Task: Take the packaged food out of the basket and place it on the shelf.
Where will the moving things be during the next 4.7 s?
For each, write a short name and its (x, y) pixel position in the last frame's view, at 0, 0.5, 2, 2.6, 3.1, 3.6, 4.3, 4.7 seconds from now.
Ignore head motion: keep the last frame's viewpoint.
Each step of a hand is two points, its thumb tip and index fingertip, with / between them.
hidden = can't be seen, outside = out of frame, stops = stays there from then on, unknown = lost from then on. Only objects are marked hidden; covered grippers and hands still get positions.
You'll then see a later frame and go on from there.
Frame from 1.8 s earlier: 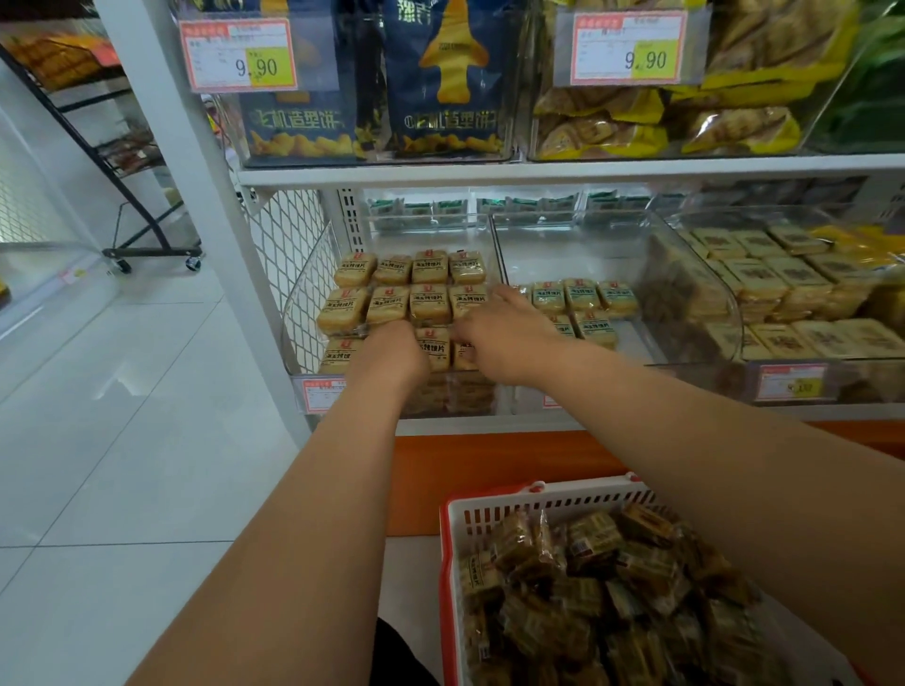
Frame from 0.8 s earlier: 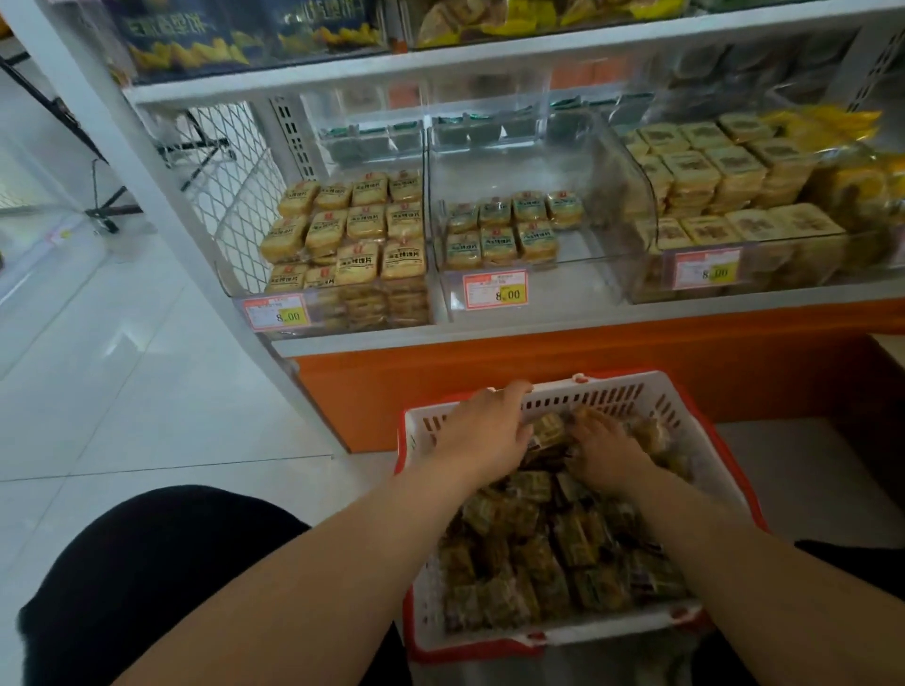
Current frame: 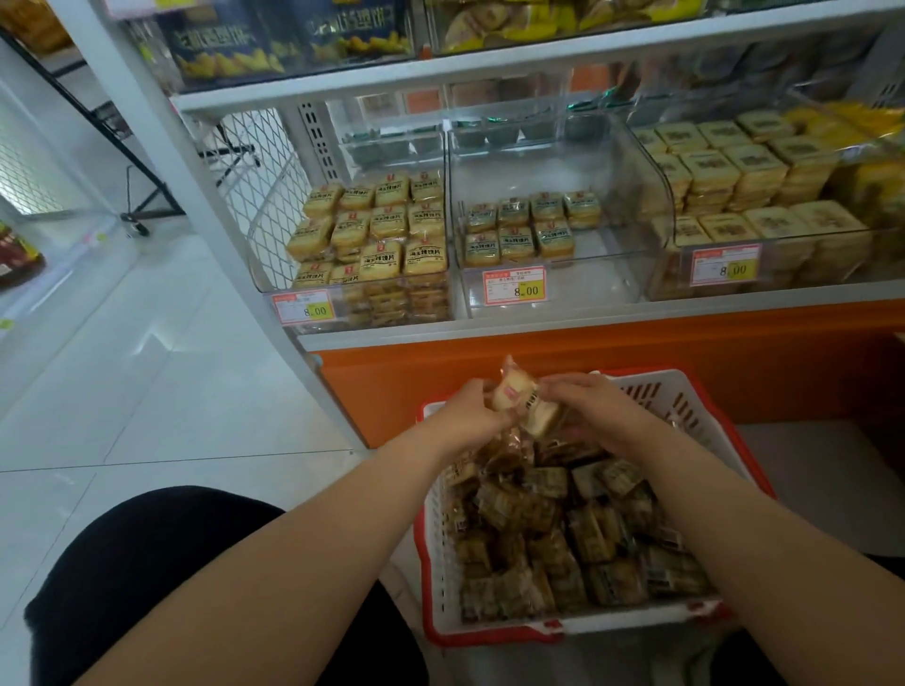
cracker packet with red logo: (525, 400) (446, 362) (342, 250) (350, 257) (345, 261) stops
cracker packet with red logo: hidden hidden hidden hidden hidden hidden (530, 509) (522, 456)
left hand: (526, 405)/(504, 388) (430, 351)/(433, 342) (315, 282)/(309, 268) (329, 290)/(329, 273) (337, 296)/(328, 269) (494, 411)/(497, 386) (517, 529)/(518, 503) (526, 476)/(520, 444)
right hand: (536, 390)/(528, 390) (462, 378)/(461, 358) (348, 283)/(334, 248) (340, 276)/(337, 258) (367, 266)/(356, 249) (537, 419)/(532, 416) (531, 527)/(554, 501) (538, 432)/(530, 449)

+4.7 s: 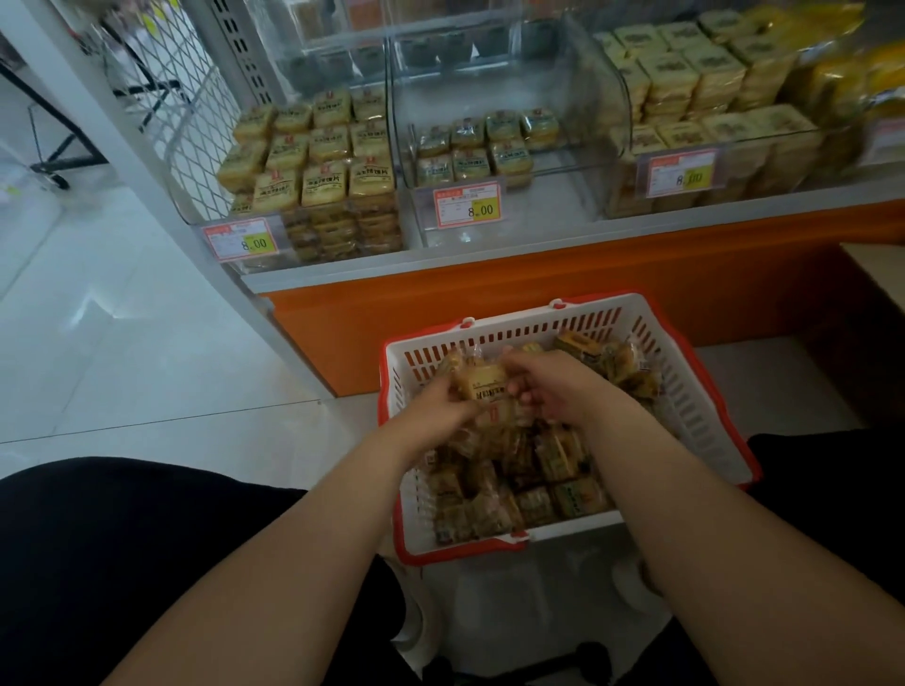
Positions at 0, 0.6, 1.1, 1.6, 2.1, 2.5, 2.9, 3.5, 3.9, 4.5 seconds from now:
cracker packet with red logo: (484, 383) (455, 260) (435, 247) (321, 166) (212, 177) (243, 189) (234, 188) (234, 186) hidden hidden
left hand: (488, 401)/(482, 373) (456, 279)/(442, 239) (415, 235)/(426, 218) (300, 174)/(291, 151) (131, 140)/(139, 111) (207, 209)/(222, 187) (229, 230)/(244, 206) (233, 209)/(241, 200) (253, 155)/(238, 142) (275, 160)/(265, 153)
right hand: (499, 358)/(492, 376) (449, 290)/(482, 266) (445, 250)/(467, 219) (273, 201)/(307, 148) (202, 211)/(210, 161) (224, 219)/(212, 189) (264, 207)/(265, 175) (252, 184)/(267, 178) (331, 117)/(325, 99) (303, 165)/(309, 143)

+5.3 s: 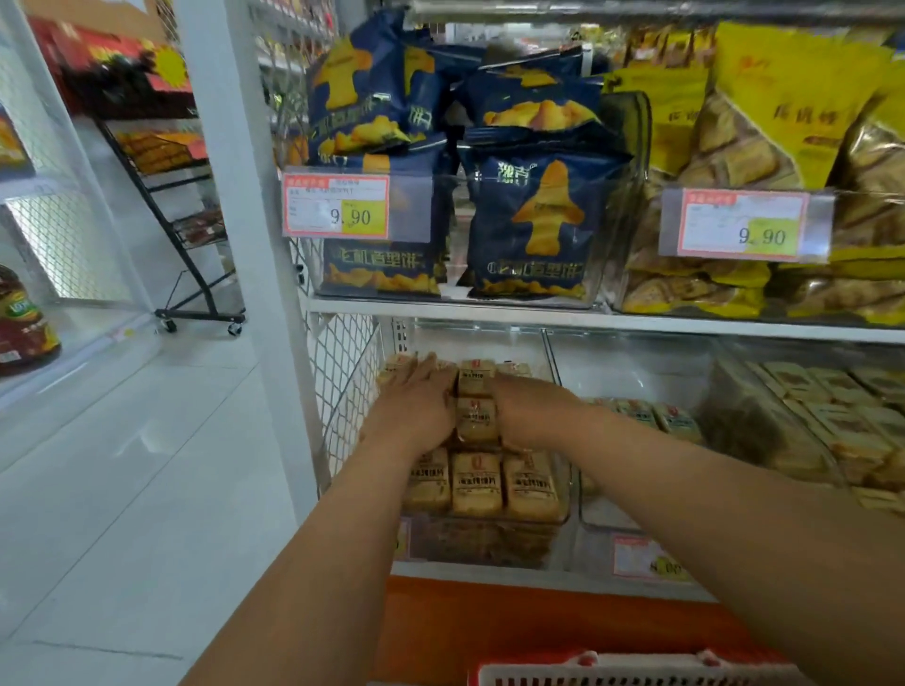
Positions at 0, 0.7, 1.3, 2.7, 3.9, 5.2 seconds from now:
cracker packet with red logo: hidden hidden hidden outside (733, 574) (520, 366)
left hand: (449, 388)/(453, 358) (458, 391)/(452, 364) (514, 448)/(511, 432) outside (709, 552)/(698, 549) (532, 392)/(513, 375)
right hand: (487, 418)/(484, 412) (457, 395)/(455, 369) (551, 508)/(513, 469) outside (724, 628)/(748, 551) (540, 454)/(566, 404)

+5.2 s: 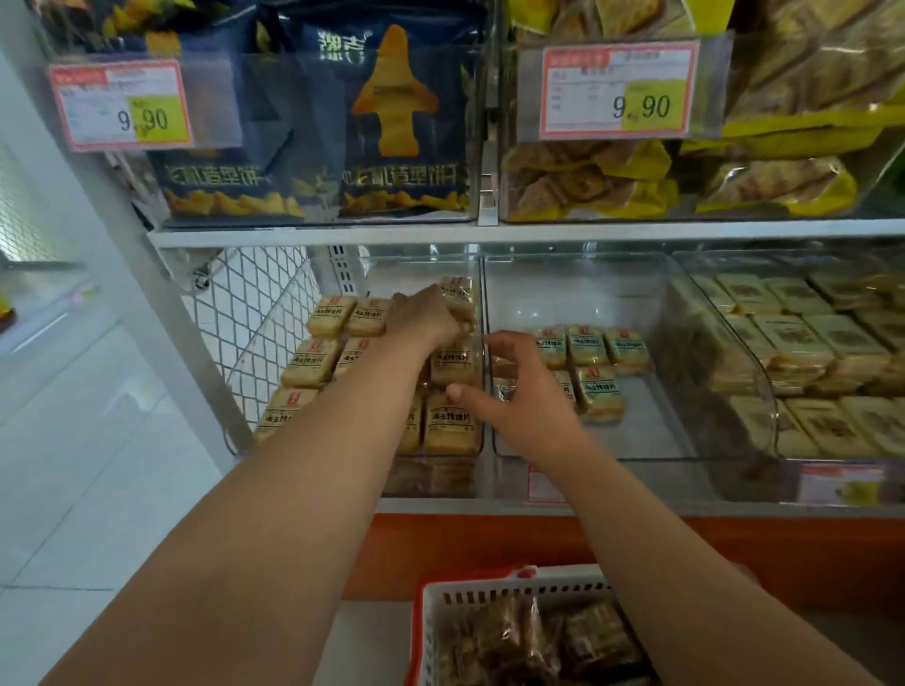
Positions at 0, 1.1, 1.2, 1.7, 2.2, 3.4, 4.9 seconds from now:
cracker packet with red logo: hidden hidden hidden hidden outside (484, 627) (410, 301)
left hand: (468, 323)/(450, 308) (504, 559)/(505, 537) (534, 656)/(539, 629) outside outside (480, 603)/(478, 544) (380, 424)/(359, 403)
right hand: (452, 386)/(487, 333) (652, 587)/(657, 576) (662, 659)/(663, 646) outside outside outside/(497, 629) (402, 317)/(414, 300)

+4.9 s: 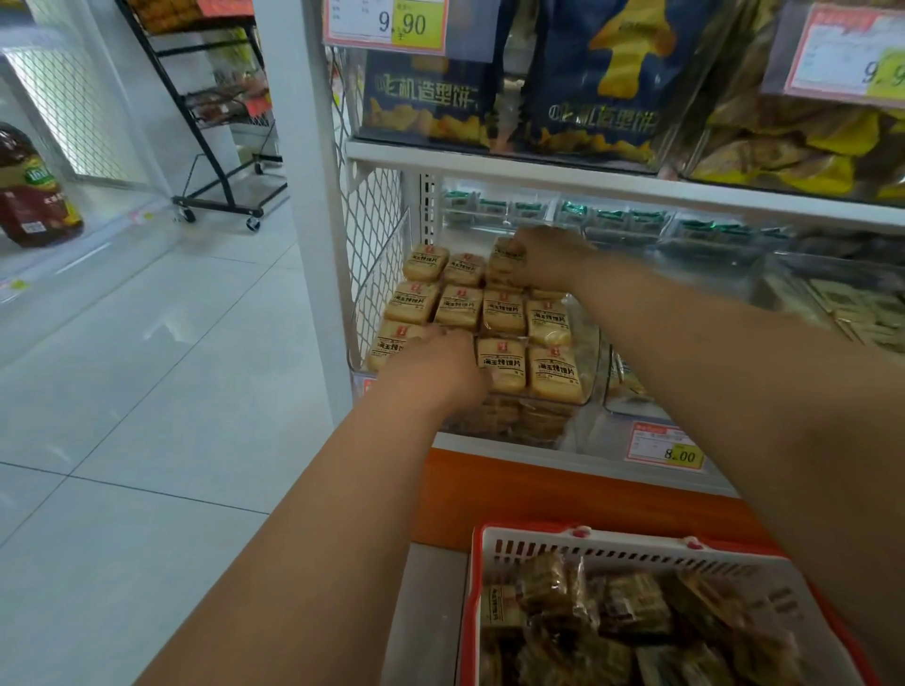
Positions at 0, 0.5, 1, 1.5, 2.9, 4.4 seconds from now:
cracker packet with green label: hidden hidden hidden hidden (742, 465) (718, 382)
left hand: (492, 364)/(464, 345) (491, 362)/(465, 339) (610, 548)/(602, 545) outside/(577, 656) (721, 453)/(700, 448) (652, 400)/(661, 375)
right hand: (503, 274)/(512, 260) (515, 296)/(511, 248) (649, 573)/(643, 559) outside (723, 508)/(758, 440) (737, 391)/(722, 371)

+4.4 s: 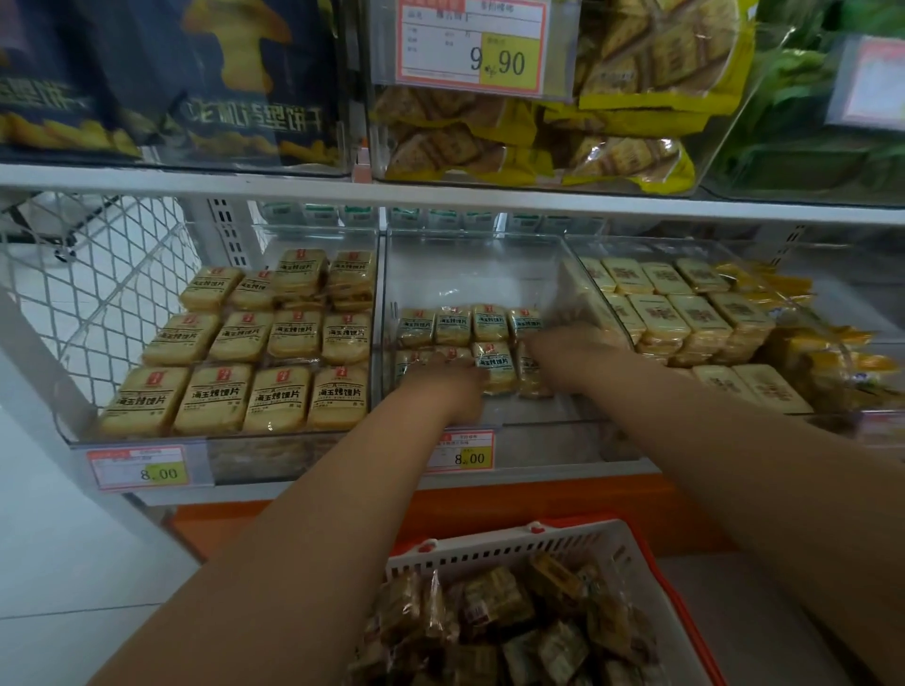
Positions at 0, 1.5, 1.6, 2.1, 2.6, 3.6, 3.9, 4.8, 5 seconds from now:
cracker packet with red logo: hidden hidden hidden hidden (614, 620) (550, 522) (544, 502) (336, 358) (278, 317)
left hand: (471, 398)/(484, 369) (539, 381)/(529, 344) (550, 385)/(537, 348) (527, 475)/(534, 463) (540, 680)/(546, 672) (546, 533)/(530, 494) (502, 526)/(572, 514) (334, 379)/(321, 344) (277, 333)/(272, 310)
right hand: (548, 374)/(537, 355) (581, 368)/(575, 370) (581, 370)/(575, 368) (583, 432)/(578, 424) (607, 629)/(609, 568) (581, 504)/(561, 516) (567, 528)/(546, 451) (319, 436)/(363, 330) (274, 372)/(305, 281)

